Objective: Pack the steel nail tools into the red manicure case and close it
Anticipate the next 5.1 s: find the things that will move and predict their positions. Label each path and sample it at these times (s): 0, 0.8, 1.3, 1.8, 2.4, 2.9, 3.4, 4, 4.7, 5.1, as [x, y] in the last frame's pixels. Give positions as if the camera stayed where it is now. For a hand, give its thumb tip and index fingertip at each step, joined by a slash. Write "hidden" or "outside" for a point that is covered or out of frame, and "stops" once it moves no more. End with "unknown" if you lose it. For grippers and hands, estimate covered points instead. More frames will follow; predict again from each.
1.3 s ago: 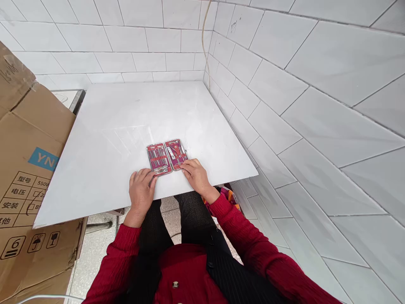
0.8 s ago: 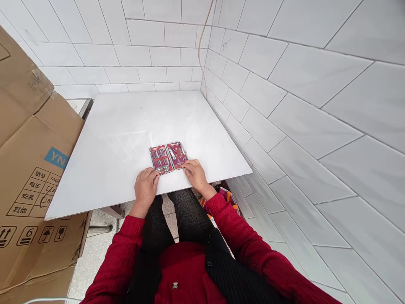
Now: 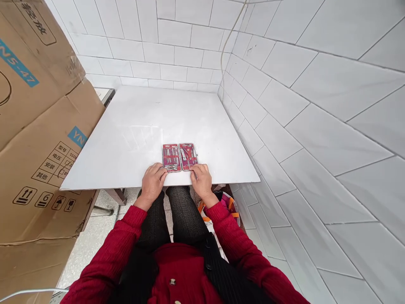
pair of steel nail clippers: [171, 168] [172, 169] [174, 169] [180, 167] [147, 157] stops
right hand: [194, 171]/[188, 170] [175, 171]/[173, 167] [176, 171]/[176, 170] [184, 168]/[184, 166] [150, 159]/[152, 158] [171, 150]/[172, 152] [167, 152]/[170, 150] [169, 154]/[169, 151] [166, 154]/[168, 154] [166, 151]/[168, 155]

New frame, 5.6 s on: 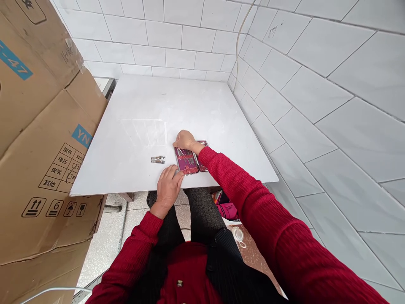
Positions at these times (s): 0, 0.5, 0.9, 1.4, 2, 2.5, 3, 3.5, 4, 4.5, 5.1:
bunch of thin steel nail tools: [177, 149] [165, 151] [159, 153] stops
thin steel nail pick: hidden hidden hidden hidden hidden hidden hidden [182, 152] [175, 145] [159, 151] [160, 150]
right hand: [175, 146]/[177, 149] [158, 148]/[159, 146] [165, 143]/[165, 144] [183, 155]/[181, 152] [179, 148]/[178, 152] [179, 145]/[178, 149] [179, 149]/[181, 148] [181, 150]/[181, 148] [177, 146]/[178, 149] [163, 146]/[160, 150] [188, 143]/[185, 147]

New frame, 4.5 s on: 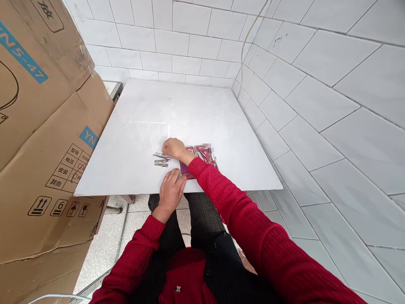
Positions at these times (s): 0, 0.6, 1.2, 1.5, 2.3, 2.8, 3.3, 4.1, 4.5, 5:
thin steel nail pick: hidden hidden hidden hidden [189, 155] [182, 152] [160, 152] [163, 154] hidden hidden
thin steel nail pick: hidden hidden hidden hidden hidden hidden hidden hidden [190, 155] [169, 147]
right hand: [168, 149]/[165, 153] [192, 147]/[189, 151] [189, 148]/[191, 145] [191, 146]/[191, 146] [187, 157]/[187, 152] [182, 148]/[184, 150] [165, 148]/[164, 150] [192, 154]/[190, 151] [187, 151]/[190, 153] [170, 148]/[169, 150]

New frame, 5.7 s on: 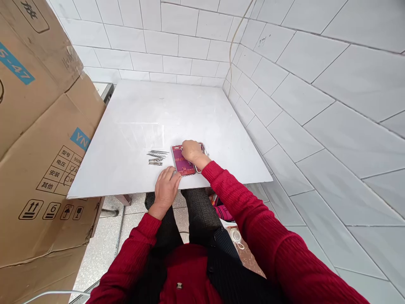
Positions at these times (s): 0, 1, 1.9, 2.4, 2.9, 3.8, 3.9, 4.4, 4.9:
flat steel nail file: hidden hidden hidden [189, 157] [185, 154] [177, 149] [173, 149] [167, 149] [161, 149]

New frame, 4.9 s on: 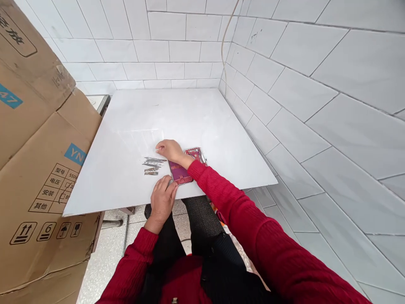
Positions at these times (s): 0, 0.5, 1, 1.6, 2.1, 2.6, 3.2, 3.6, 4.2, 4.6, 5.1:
large steel nail clipper: hidden [195, 161] [195, 161] [195, 166] [215, 156] hidden hidden hidden hidden hidden hidden
steel cuticle nipper: hidden [195, 155] [195, 155] [195, 155] [195, 155] [195, 155] [196, 154] [198, 153] [204, 153] [213, 147] [217, 149]
right hand: [159, 151]/[157, 151] [205, 144]/[203, 146] [197, 153]/[201, 159] [198, 171]/[201, 172] [218, 159]/[219, 161] [203, 150]/[203, 152] [196, 150]/[194, 150] [198, 149]/[196, 151] [201, 151]/[200, 151] [207, 146]/[204, 148] [200, 148]/[206, 152]

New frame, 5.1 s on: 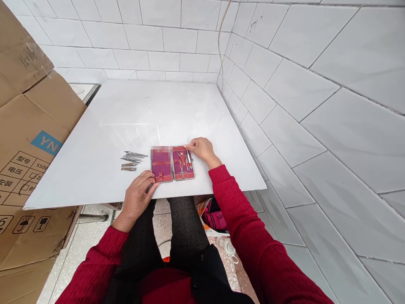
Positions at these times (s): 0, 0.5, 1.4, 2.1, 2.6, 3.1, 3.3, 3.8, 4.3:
steel tweezers: [189, 157] [189, 156] [189, 157] [197, 145] hidden hidden hidden hidden [196, 147]
small steel scissors: [182, 169] [182, 169] [182, 169] [182, 169] [181, 164] [179, 163] [178, 161] [177, 154] [190, 142]
right hand: [186, 145]/[192, 150] [191, 143]/[189, 146] [180, 151]/[188, 153] [199, 136]/[201, 142] [186, 153]/[188, 158] [184, 159]/[182, 157] [181, 156]/[182, 157] [181, 153]/[183, 154] [199, 141]/[201, 140]

